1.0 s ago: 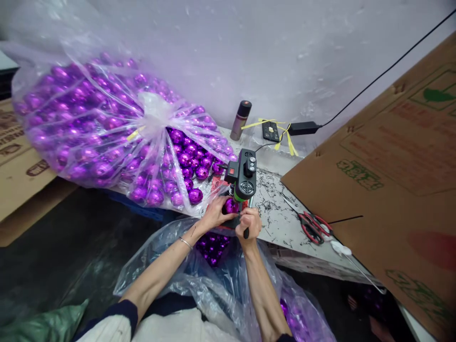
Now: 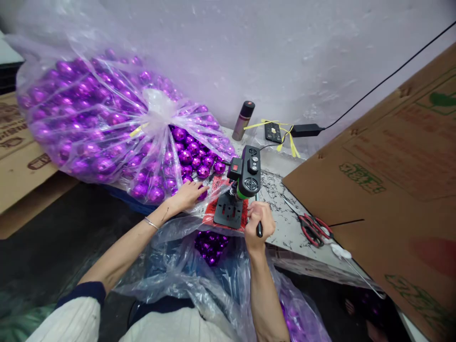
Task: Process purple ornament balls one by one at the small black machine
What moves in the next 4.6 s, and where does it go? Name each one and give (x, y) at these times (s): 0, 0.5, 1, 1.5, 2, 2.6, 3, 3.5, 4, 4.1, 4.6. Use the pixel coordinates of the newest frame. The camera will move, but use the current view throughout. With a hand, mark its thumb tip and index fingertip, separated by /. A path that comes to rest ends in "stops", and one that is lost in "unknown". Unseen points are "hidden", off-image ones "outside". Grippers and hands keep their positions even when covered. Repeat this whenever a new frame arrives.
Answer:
shiny purple ornament ball: (201, 193) (218, 205) (228, 202) (233, 206) (233, 206) (233, 205) (220, 239) hidden hidden hidden hidden
shiny purple ornament ball: (203, 172) (203, 172) (203, 172) (203, 172) (203, 172) (203, 172) (203, 172) (205, 171) (202, 177) (203, 185) (217, 202)
machine lever with black handle: (259, 229) (269, 222) (266, 226) (260, 231) (253, 233) (250, 232) (266, 225) (266, 229) stops
left hand: (197, 198)/(208, 189) (219, 206)/(219, 196) (233, 211)/(228, 194) (236, 217)/(232, 198) (236, 217)/(232, 199) (237, 215)/(234, 197) (222, 248)/(224, 225) (208, 176)/(206, 165) (202, 175)/(202, 166) (199, 179)/(203, 175) (224, 208)/(219, 192)
right hand: (258, 208)/(248, 219) (264, 199)/(253, 214) (261, 204)/(251, 213) (257, 211)/(247, 218) (254, 218)/(243, 221) (252, 216)/(242, 222) (262, 202)/(252, 215) (261, 211)/(251, 213) stops

